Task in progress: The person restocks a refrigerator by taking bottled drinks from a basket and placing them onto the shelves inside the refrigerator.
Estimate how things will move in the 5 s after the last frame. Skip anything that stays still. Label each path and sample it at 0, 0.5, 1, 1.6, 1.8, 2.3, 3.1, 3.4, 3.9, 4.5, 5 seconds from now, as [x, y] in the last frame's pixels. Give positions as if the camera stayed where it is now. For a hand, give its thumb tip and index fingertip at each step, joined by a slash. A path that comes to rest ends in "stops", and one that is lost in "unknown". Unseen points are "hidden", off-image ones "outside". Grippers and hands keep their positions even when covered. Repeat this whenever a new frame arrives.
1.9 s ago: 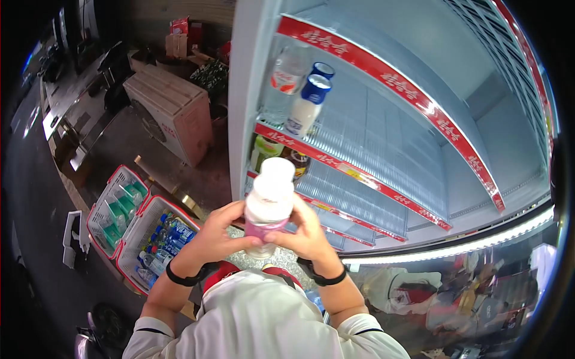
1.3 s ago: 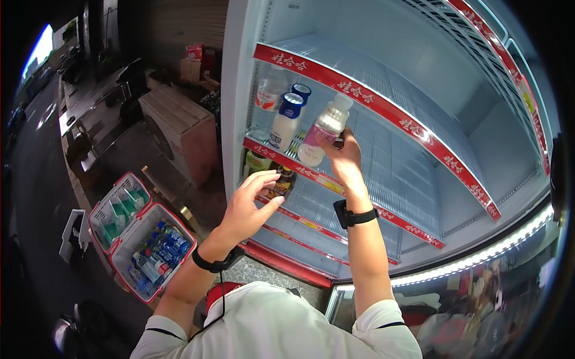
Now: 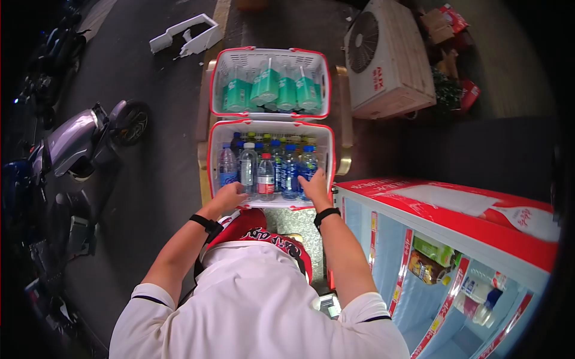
blue Mizone drink bottle: [308, 171] [318, 182] [356, 261] [455, 349] [467, 336] [468, 330] [468, 330] [467, 333] [466, 331] [468, 325] [467, 326]
blue Mizone drink bottle: [290, 172] [290, 170] [291, 180] [405, 276] [421, 311] [437, 346] [445, 358] [464, 328] [462, 323] [451, 320] [457, 314]
left hand: [247, 196]/[241, 188] [292, 179]/[277, 169] [300, 177]/[292, 173] [400, 294]/[416, 259] [415, 330]/[432, 296] outside/[447, 336] [452, 353]/[473, 343] [466, 348]/[486, 334] [467, 347]/[483, 337] [470, 342]/[486, 333] [471, 344]/[486, 332]
right hand: [299, 178]/[318, 170] [310, 184]/[329, 178] [351, 261]/[365, 256] [451, 343]/[457, 351] [464, 334]/[471, 335] [455, 338]/[468, 340] [440, 357]/outside [459, 328]/[468, 328] [462, 328]/[478, 320] [459, 320]/[462, 316] [469, 313]/[476, 309]

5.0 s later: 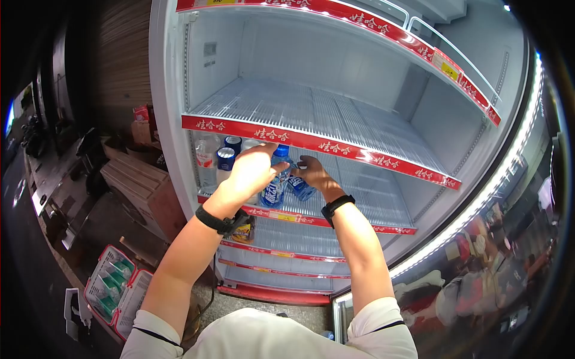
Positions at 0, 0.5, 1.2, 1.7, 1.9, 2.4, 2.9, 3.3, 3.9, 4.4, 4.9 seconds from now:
blue Mizone drink bottle: [300, 184] [294, 163] [296, 171] [299, 173] [295, 172] [289, 168] hidden hidden hidden hidden hidden
water bottle with light blue cap and purple-blue label: hidden hidden hidden hidden hidden hidden hidden [142, 340] [132, 337] [131, 336] [125, 329]
left hand: [286, 166]/[273, 147] [285, 167]/[274, 148] [287, 166]/[276, 146] [285, 161]/[277, 144] [286, 161]/[278, 147] [286, 159]/[277, 145] [236, 229]/[229, 215] [179, 336]/[176, 338] [145, 339]/[137, 338] [144, 339]/[134, 335] [137, 329]/[135, 327]
right hand: [289, 172]/[301, 158] [290, 161]/[294, 145] [294, 160]/[294, 151] [289, 155]/[294, 142] [287, 155]/[294, 142] [288, 156]/[291, 139] [335, 177]/[332, 169] [234, 300]/[234, 300] [181, 317]/[183, 312] stops

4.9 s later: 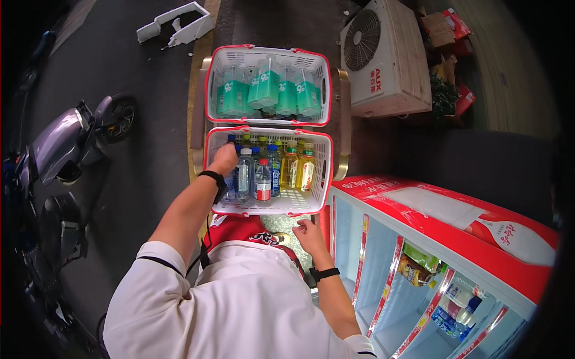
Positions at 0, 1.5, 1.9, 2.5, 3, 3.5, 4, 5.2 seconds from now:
blue Mizone drink bottle: [273, 170] [273, 170] [279, 176] [314, 208] [394, 306] outside [442, 340] [442, 335]
left hand: [232, 152]/[233, 145] [272, 155]/[267, 146] [286, 160]/[283, 150] [315, 212]/[325, 197] [387, 312]/[412, 288] outside/[434, 357] [424, 345]/[436, 341] [371, 297]/[377, 287]
right hand: [293, 229]/[299, 224] [294, 244]/[299, 240] [296, 255]/[300, 252] [303, 230]/[328, 215] [384, 319]/[400, 299] outside [435, 343]/[444, 340] [405, 330]/[415, 328]

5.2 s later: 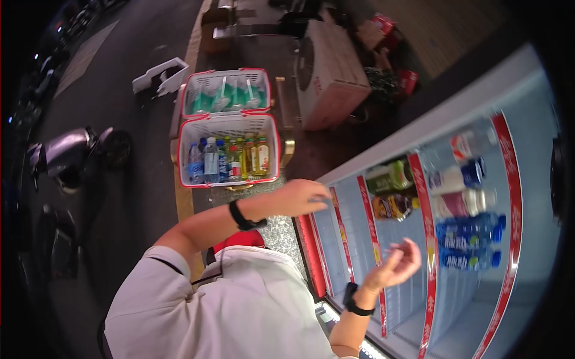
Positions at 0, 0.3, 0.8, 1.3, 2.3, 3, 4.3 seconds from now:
blue Mizone drink bottle: [223, 162] [223, 162] [223, 162] [223, 162] [222, 164] [250, 161] [469, 326]
blue Mizone drink bottle: hidden hidden hidden [205, 149] [205, 149] [210, 169] [370, 236]
clear bottle with white cap: [211, 160] [211, 160] [211, 157] [243, 152] [239, 144] [239, 144] hidden
left hand: [324, 209]/[329, 198] [204, 153]/[200, 149] [221, 155]/[206, 147] [248, 151]/[236, 147] [222, 142]/[222, 132] [217, 152]/[214, 148] [382, 200]/[383, 195]
right hand: [398, 249]/[412, 243] [275, 199]/[278, 193] [260, 181]/[264, 178] [265, 185]/[270, 182] [220, 169]/[234, 158] [241, 156]/[254, 150] [457, 335]/[477, 331]

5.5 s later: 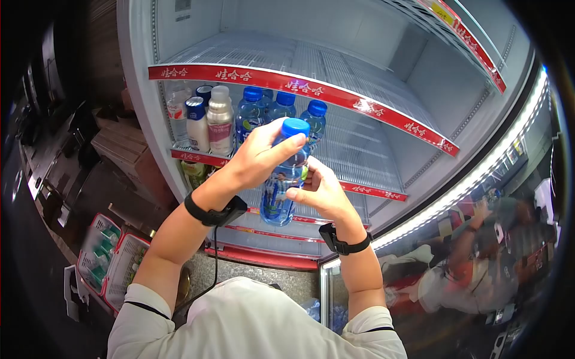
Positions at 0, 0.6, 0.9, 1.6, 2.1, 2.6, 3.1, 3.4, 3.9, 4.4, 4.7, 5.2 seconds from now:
blue Mizone drink bottle: [312, 124] [312, 124] [312, 124] [312, 124] [312, 124] [302, 133] [312, 130] [305, 136] stops
blue Mizone drink bottle: [285, 173] [363, 145] [337, 119] hidden hidden hidden hidden hidden hidden hidden hidden hidden
clear bottle with white cap: [148, 274] [148, 274] [148, 274] [148, 274] [148, 274] [148, 274] [148, 274] [148, 274] [148, 274] [148, 274] [149, 274] [138, 267]
left hand: [303, 138]/[302, 137] [296, 166]/[289, 150] [300, 167]/[292, 154] [292, 172]/[286, 157] [290, 172]/[285, 158] [268, 152]/[264, 138] [253, 154]/[236, 128] [216, 199]/[199, 176] [155, 311]/[155, 315] [150, 282]/[152, 290] [157, 272]/[149, 285] [143, 279]/[144, 276]
right hand: [287, 194]/[286, 168] [351, 157]/[370, 139] [323, 126]/[335, 114] [306, 126]/[310, 110] [314, 133]/[317, 118] [302, 154]/[309, 133] [309, 153]/[316, 140] [331, 149]/[341, 139] [212, 247]/[210, 244] [152, 283]/[152, 277] [164, 286]/[166, 280] [142, 272]/[149, 269]

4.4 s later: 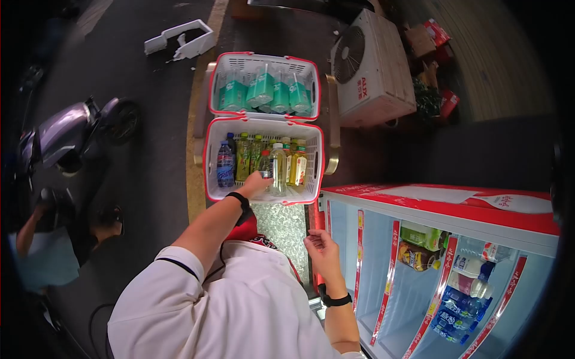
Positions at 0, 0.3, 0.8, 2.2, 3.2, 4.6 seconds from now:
clear bottle with white cap: [278, 168] [278, 166] [297, 177] [375, 256] [433, 356] [441, 357]
water bottle with light blue cap and purple-blue label: [225, 165] [225, 165] [225, 165] [287, 178] [388, 344] outside
left hand: [274, 182]/[262, 180] [288, 181]/[263, 169] [289, 199]/[287, 186] [285, 189]/[292, 169] [379, 351]/[394, 331] outside/[422, 355]
right hand: [306, 241]/[311, 233] [306, 249]/[311, 242] [300, 199]/[303, 197] [373, 265]/[368, 243] [434, 357]/[441, 352] outside

